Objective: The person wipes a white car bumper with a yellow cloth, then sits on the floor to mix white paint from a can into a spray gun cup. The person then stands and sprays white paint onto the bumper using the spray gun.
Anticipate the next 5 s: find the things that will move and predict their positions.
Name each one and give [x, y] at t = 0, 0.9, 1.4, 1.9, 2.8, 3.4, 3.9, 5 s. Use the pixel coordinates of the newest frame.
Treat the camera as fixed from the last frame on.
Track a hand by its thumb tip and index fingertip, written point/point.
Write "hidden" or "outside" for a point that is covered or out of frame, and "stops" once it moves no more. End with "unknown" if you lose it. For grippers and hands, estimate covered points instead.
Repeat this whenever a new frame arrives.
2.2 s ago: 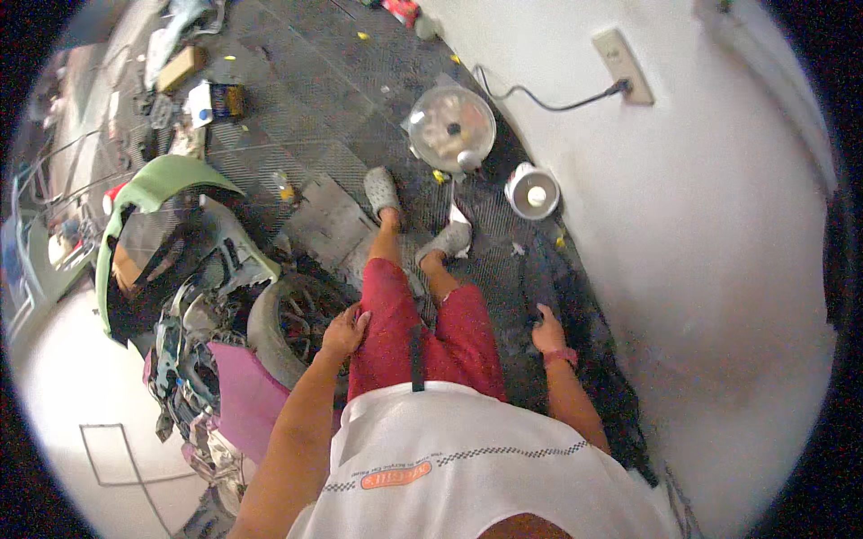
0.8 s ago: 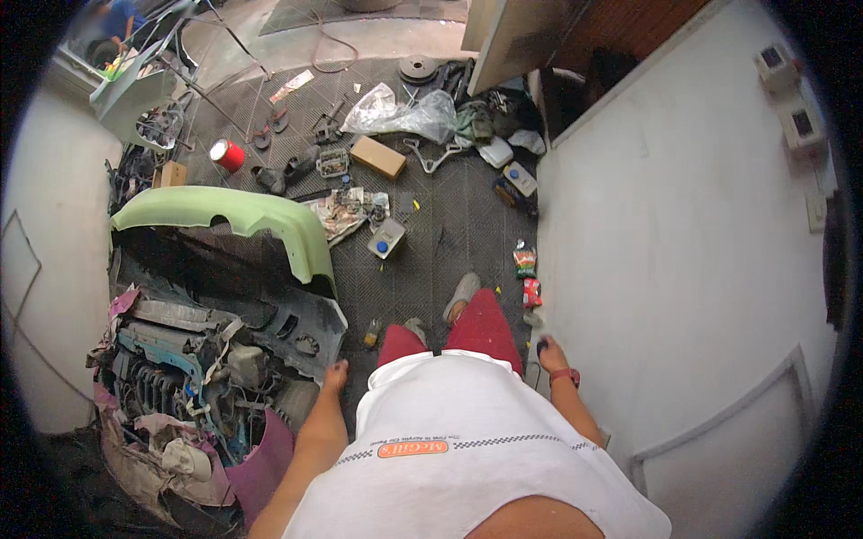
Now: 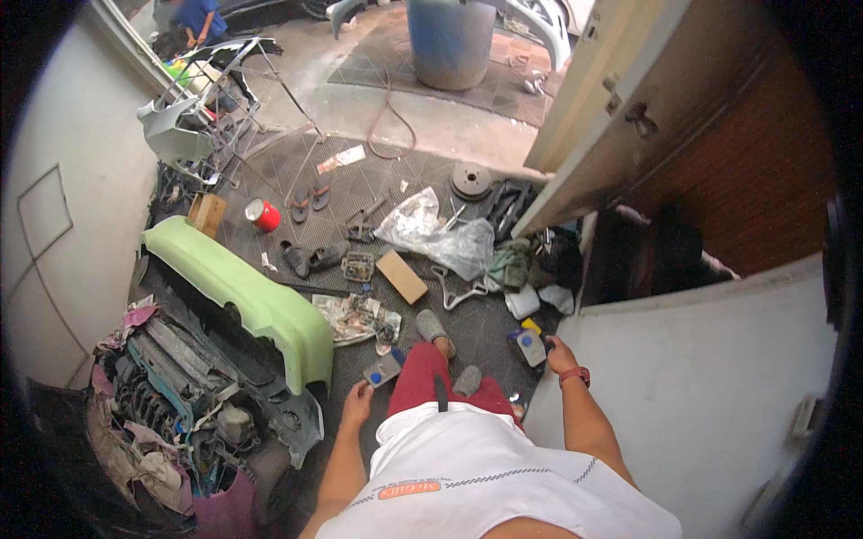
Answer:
dark sandpaper piece: [549, 345] [499, 156] [469, 85] [505, 91] [506, 52] [493, 1] outside outside
left hand: [370, 387]/[365, 382] [338, 273]/[338, 280] [346, 149]/[342, 160] [355, 119]/[351, 127] outside outside outside outside
right hand: [551, 349]/[547, 338] [502, 239]/[499, 236] [472, 85]/[466, 84] [501, 89]/[503, 87] [502, 50]/[510, 52] [495, 4]/outside outside outside

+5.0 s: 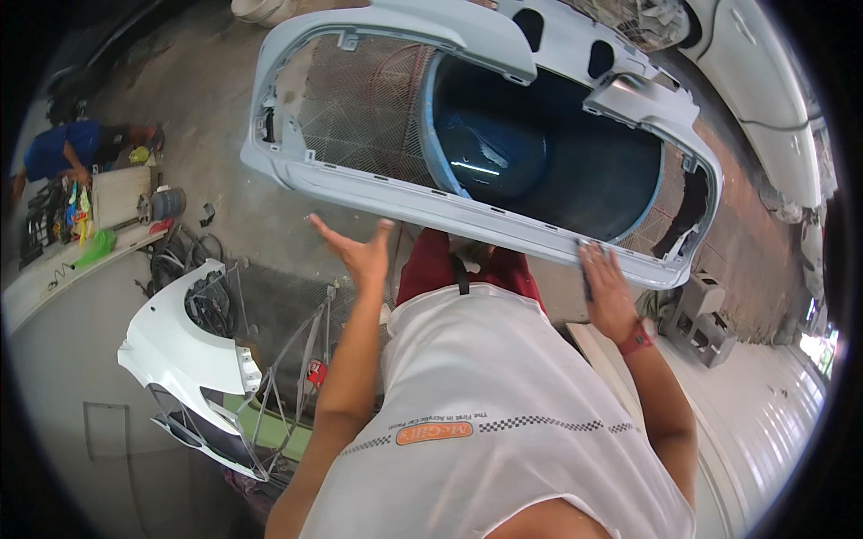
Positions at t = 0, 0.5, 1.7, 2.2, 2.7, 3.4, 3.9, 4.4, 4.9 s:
dark sandpaper piece: [587, 279] [346, 190] [577, 246] [609, 258] [644, 272] [564, 240] [512, 223] [488, 208] [462, 192]
left hand: [393, 219]/[327, 211] [331, 197]/[362, 180] [315, 187]/[341, 174] [308, 181]/[332, 176] [304, 176]/[327, 177] [300, 174]/[325, 176] [303, 184]/[324, 179] [319, 266]/[328, 269] [269, 256]/[276, 260]
right hand: [575, 283]/[570, 241] [356, 210]/[334, 177] [555, 270]/[573, 240] [596, 283]/[609, 253] [624, 289]/[640, 263] [567, 278]/[570, 244] [526, 264]/[520, 227] [392, 206]/[379, 170] [452, 232]/[456, 193]

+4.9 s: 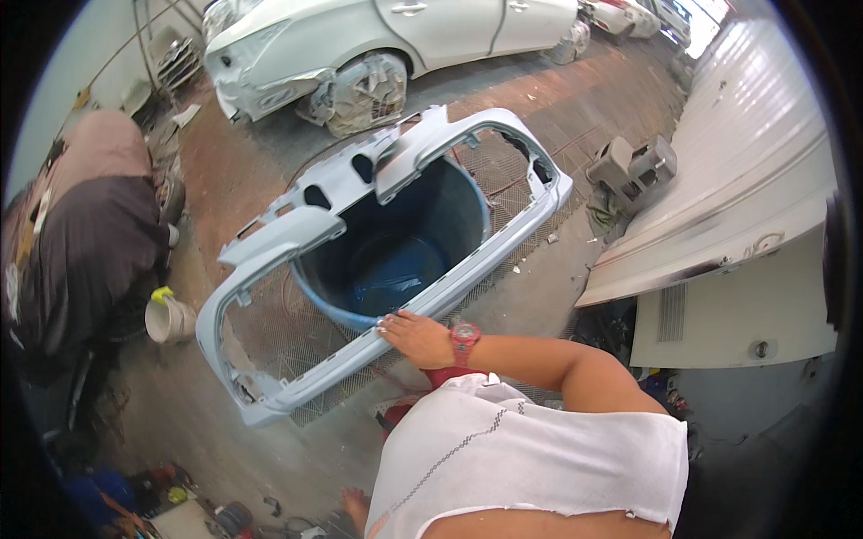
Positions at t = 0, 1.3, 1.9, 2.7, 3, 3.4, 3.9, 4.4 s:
dark sandpaper piece: [388, 325] [389, 366] [323, 427] [218, 412] [195, 372] [170, 353] [173, 326] [173, 326]
left hand: [339, 484]/[349, 485] [421, 454]/[413, 458] [356, 510]/[364, 504] [280, 532]/[287, 533] [225, 506]/[232, 509] [161, 471]/[167, 474] [140, 453]/[146, 457] [111, 394]/[113, 393]
right hand: [403, 348]/[381, 328] [401, 369]/[377, 373] [287, 462]/[282, 460] [173, 408]/[175, 409] [153, 371]/[157, 370] [132, 349]/[135, 346] [166, 325]/[177, 314] [165, 310]/[171, 303]

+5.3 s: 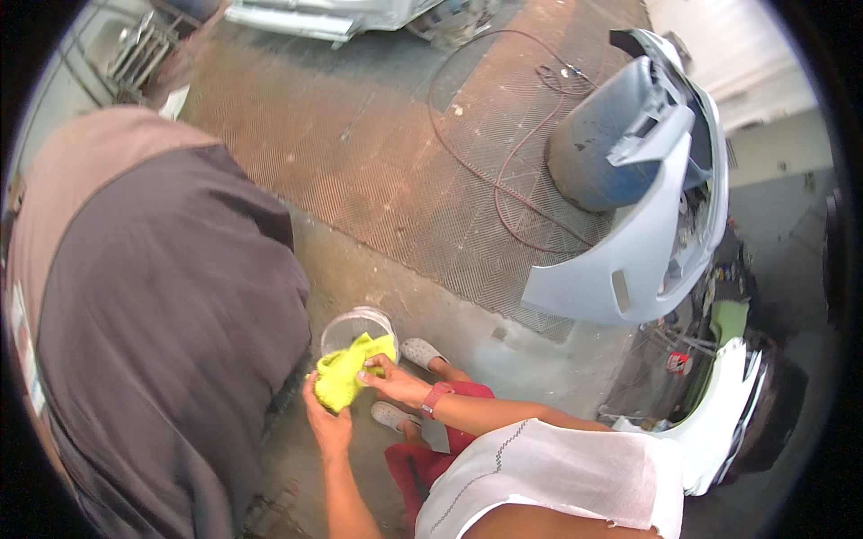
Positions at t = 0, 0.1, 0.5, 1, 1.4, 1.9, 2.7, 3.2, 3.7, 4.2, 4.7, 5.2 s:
yellow cloth: [348, 371] [346, 390] [330, 419] [279, 478] [256, 441] [355, 456] [636, 427] [703, 385] [715, 293] [686, 220] [702, 178] [700, 116]
left hand: [342, 402]/[315, 372] [355, 411]/[334, 378] [304, 440]/[292, 401] [261, 468]/[281, 446] [262, 466]/[269, 441] [323, 472]/[331, 434] [664, 441]/[678, 425] [728, 378]/[727, 367] [644, 327]/[627, 325] [627, 375]/[618, 381] [639, 317]/[630, 324] [670, 326]/[666, 333]
right hand: [358, 374]/[365, 365] [353, 366]/[351, 370] [345, 392]/[335, 391] outside/[271, 536] [253, 494]/[253, 493] [395, 494]/[408, 480] [629, 437]/[629, 433] [717, 394]/[711, 373] [733, 295]/[728, 286] [707, 250]/[707, 233] [715, 193]/[712, 185] [708, 125]/[705, 120]

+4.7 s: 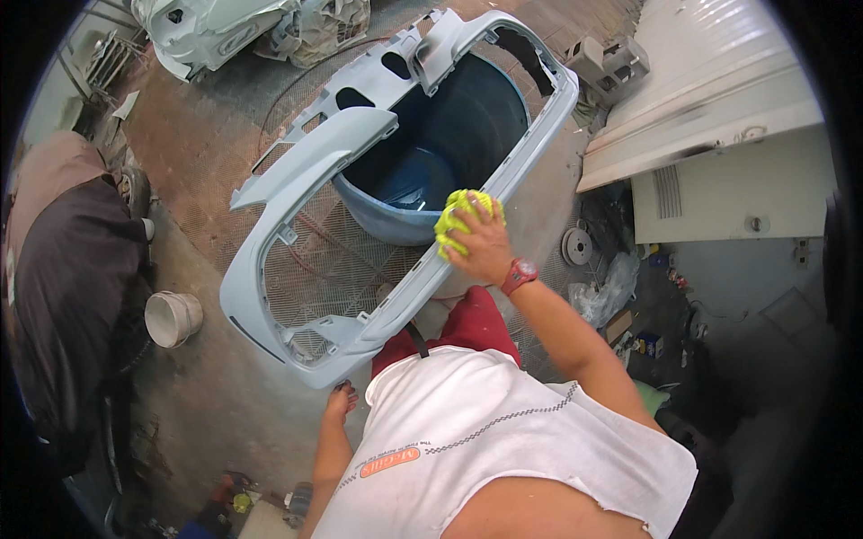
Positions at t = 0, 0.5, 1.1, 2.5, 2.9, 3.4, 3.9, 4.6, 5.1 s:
yellow cloth: [465, 221] [533, 126] [570, 104] [314, 353] [267, 343] [148, 304] [186, 325] stops
left hand: [347, 380]/[349, 383] [398, 410]/[402, 413] [445, 412]/[443, 418] [389, 470]/[392, 460] [371, 492]/[378, 485] [298, 478]/[305, 475] [174, 447]/[178, 446] [139, 306]/[142, 308] [149, 193]/[152, 197]
right hand: [449, 249]/[451, 235] [534, 130]/[535, 123] [566, 84]/[574, 84] [279, 410]/[274, 402] [220, 380]/[218, 371] [113, 353]/[117, 335] [231, 355]/[246, 339] [197, 234]/[213, 225] [223, 243]/[243, 249]

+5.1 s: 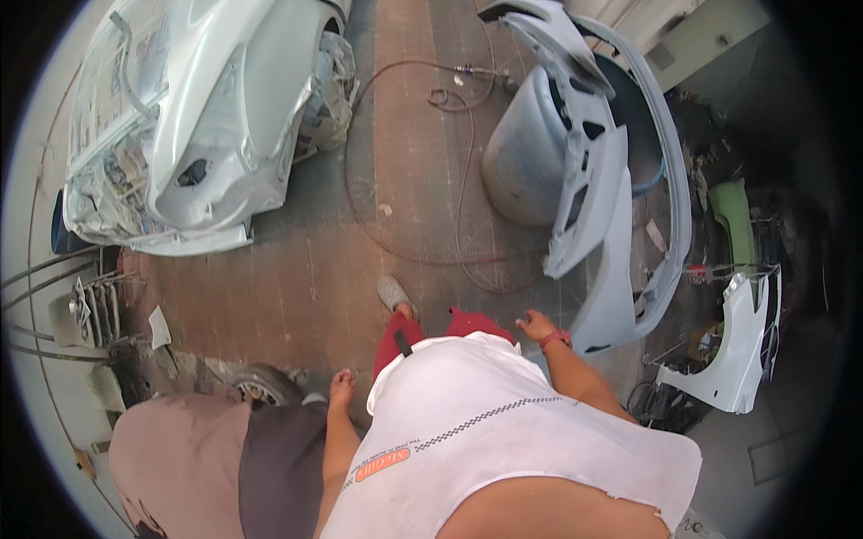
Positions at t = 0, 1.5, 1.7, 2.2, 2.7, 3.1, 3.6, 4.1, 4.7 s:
metal spray gun with cup: [500, 78] [500, 78] [500, 78] [500, 78] [491, 80] [478, 63] [464, 91] [493, 151] [485, 299]
red air hose: [452, 259] [452, 259] [452, 259] [452, 259] [403, 59] [392, 34] [387, 34] [479, 60] [516, 163]
left hand: [348, 370]/[348, 370] [359, 75]/[355, 83] [382, 60]/[378, 68] [407, 58]/[398, 57] [406, 63]/[399, 60] [383, 55]/[383, 55] [388, 26]/[394, 24] [457, 109]/[497, 124] [470, 254]/[502, 292]
right hand: [515, 322]/[526, 311] [453, 66]/[462, 75] [448, 65]/[455, 74] [494, 85]/[494, 94] [486, 75]/[496, 87] [454, 60]/[461, 70] [437, 77]/[437, 90] [466, 117]/[468, 128] [480, 248]/[482, 273]

